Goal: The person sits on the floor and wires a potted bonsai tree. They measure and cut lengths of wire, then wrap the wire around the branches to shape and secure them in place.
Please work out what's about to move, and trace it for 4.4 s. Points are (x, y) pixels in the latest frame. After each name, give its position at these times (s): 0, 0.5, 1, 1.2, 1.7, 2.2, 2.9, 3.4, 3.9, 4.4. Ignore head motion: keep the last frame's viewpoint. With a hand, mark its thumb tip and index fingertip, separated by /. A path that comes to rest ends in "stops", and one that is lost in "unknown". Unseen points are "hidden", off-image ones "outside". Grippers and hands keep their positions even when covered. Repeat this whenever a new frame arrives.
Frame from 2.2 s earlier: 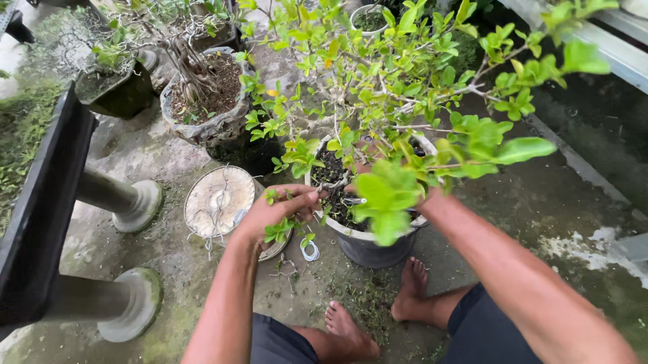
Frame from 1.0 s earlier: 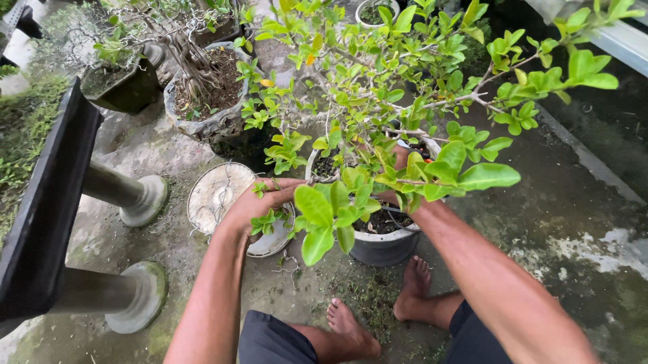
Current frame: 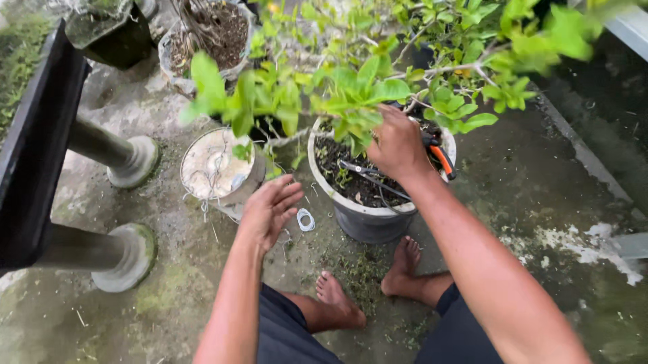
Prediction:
leafy bonsai tree in a round white pot: (385, 111) (373, 108) (368, 106) (369, 105) (375, 106) (372, 105) (377, 106) (373, 109) stops
left hand: (283, 178)/(290, 175) (278, 117)/(294, 126) (273, 111)/(295, 119) (289, 101)/(310, 115) (311, 123)/(314, 127) (302, 120)/(304, 124) (299, 109)/(300, 111) (299, 109)/(306, 120) (294, 96)/(305, 111) (279, 114)/(285, 122)
right hand: (362, 129)/(365, 116) (355, 124)/(355, 115) (320, 129)/(337, 113) (340, 130)/(351, 123) (347, 123)/(356, 106) (334, 124)/(351, 111) (353, 128)/(355, 110) (343, 129)/(358, 109) (347, 126)/(362, 113) (345, 124)/(358, 110)

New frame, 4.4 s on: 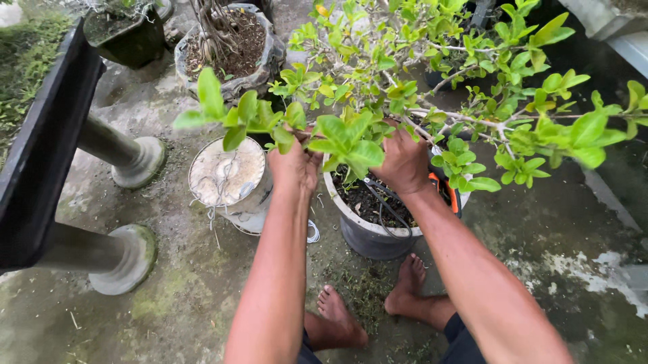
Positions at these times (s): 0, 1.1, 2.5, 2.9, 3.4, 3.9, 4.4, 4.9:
left hand: (298, 128)/(303, 136) (297, 128)/(310, 133) (310, 122)/(325, 128) (288, 120)/(318, 135) (275, 128)/(297, 141) (301, 118)/(300, 134) (302, 114)/(294, 121) (295, 114)/(299, 133)
right hand: (366, 142)/(380, 129) (371, 144)/(382, 135) (366, 140)/(380, 141) (367, 140)/(378, 141) (338, 152)/(376, 119) (322, 134)/(350, 136) stops

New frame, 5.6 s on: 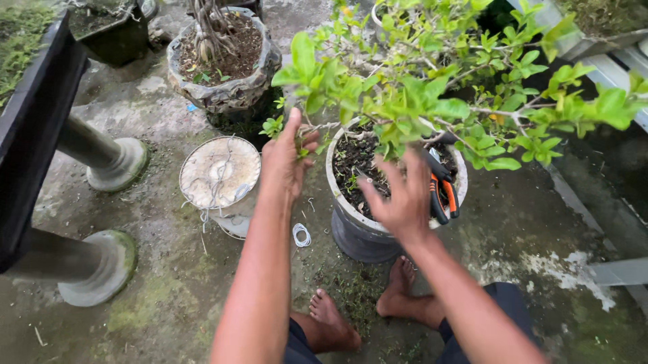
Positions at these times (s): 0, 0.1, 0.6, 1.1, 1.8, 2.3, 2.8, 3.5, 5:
leafy bonsai tree in a round white pot: (400, 119) (404, 117) (406, 123) (415, 133) (386, 140) (397, 155) (398, 163) stops
left hand: (298, 107)/(308, 129) (291, 108)/(303, 126) (281, 130)/(302, 142) (375, 250)/(364, 218) (320, 247)/(333, 231) (235, 294)/(238, 297) (192, 328)/(206, 328) (225, 349)/(230, 351) (198, 343)/(192, 333)
right hand: (361, 182)/(376, 164) (356, 218)/(367, 209) (365, 230)/(373, 225) (428, 238)/(426, 231) (423, 244)/(427, 234) (434, 250)/(439, 247) (392, 254)/(392, 226) (385, 326)/(384, 313) (365, 346)/(364, 335)

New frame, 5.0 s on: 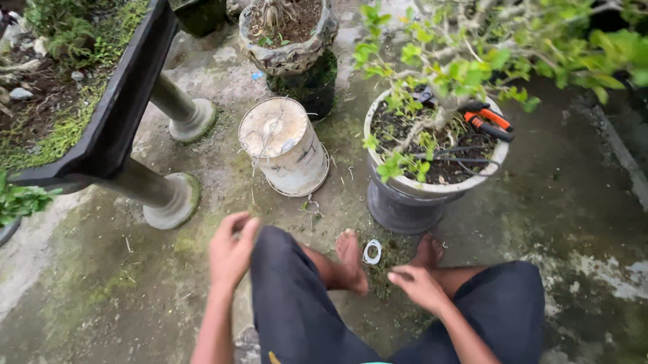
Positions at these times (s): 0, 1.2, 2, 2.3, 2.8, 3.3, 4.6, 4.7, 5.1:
thick coil of silver wire: (288, 146) (298, 202) (402, 269) (410, 273) (403, 259) (400, 266) (393, 278) (394, 285) (385, 283)
left hand: (255, 221)/(251, 216) (293, 207)/(297, 212) (399, 275)/(400, 276) (404, 270)/(412, 267) (396, 266)/(398, 259) (391, 268)/(388, 266) (390, 283)/(388, 275) (391, 289)/(391, 283) (384, 284)/(392, 279)
right hand: (390, 276)/(391, 270) (408, 360)/(399, 328) (411, 279)/(410, 270) (423, 278)/(420, 283) (420, 268)/(416, 260) (416, 269)/(417, 277) (410, 282)/(405, 288) (409, 289)/(410, 290) (398, 293)/(395, 292)

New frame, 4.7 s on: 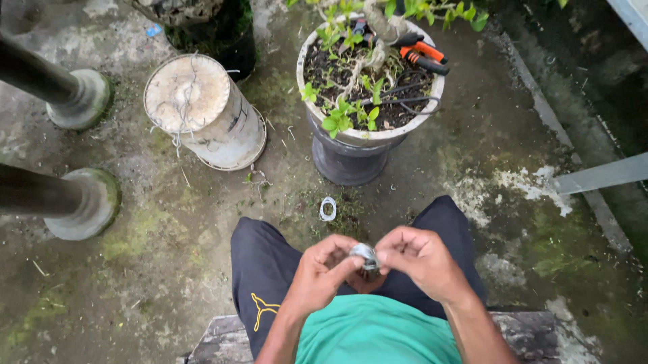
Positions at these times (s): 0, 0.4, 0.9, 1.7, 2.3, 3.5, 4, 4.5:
thick coil of silver wire: (364, 257) (355, 257) (355, 249) (333, 248) (324, 246) (325, 242) (304, 249) (261, 267)
left hand: (362, 261)/(360, 254) (355, 258)/(360, 250) (352, 245)/(356, 245) (342, 239)/(343, 243) (332, 232)/(335, 229) (321, 228)/(330, 227) (336, 262)/(336, 262) (291, 275)/(285, 281)
right hand: (380, 255)/(380, 256) (369, 262)/(365, 262) (380, 243)/(374, 244) (405, 211)/(404, 215) (413, 202)/(410, 207) (358, 278)/(353, 276) (417, 224)/(412, 219) (453, 156)/(450, 161)

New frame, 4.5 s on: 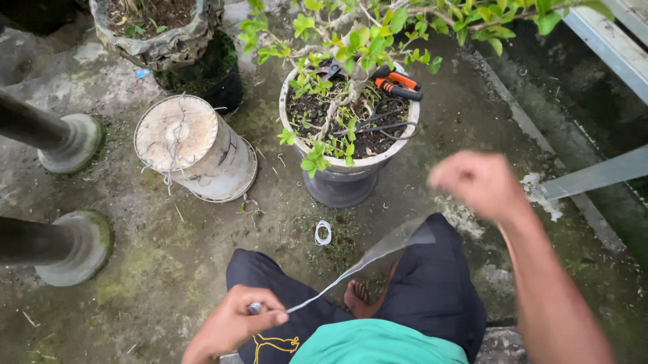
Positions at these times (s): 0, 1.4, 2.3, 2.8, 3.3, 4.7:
thick coil of silver wire: (256, 307) (315, 297) (242, 272) (242, 267) (244, 276) (337, 121)
black long-handled scissors: (377, 127) (335, 255) (342, 273) (321, 300) (352, 273) (369, 137)
cut length of silver wire: hidden hidden hidden hidden (219, 257) (307, 132)
left hand: (287, 314)/(282, 320) (327, 281)/(327, 274) (250, 249)/(255, 240) (252, 245)/(255, 235) (228, 250)/(237, 241) (300, 114)/(305, 117)
right hand: (435, 183)/(433, 187) (325, 260)/(323, 252) (332, 291)/(335, 297) (326, 303)/(323, 335) (342, 293)/(360, 301) (380, 125)/(392, 118)

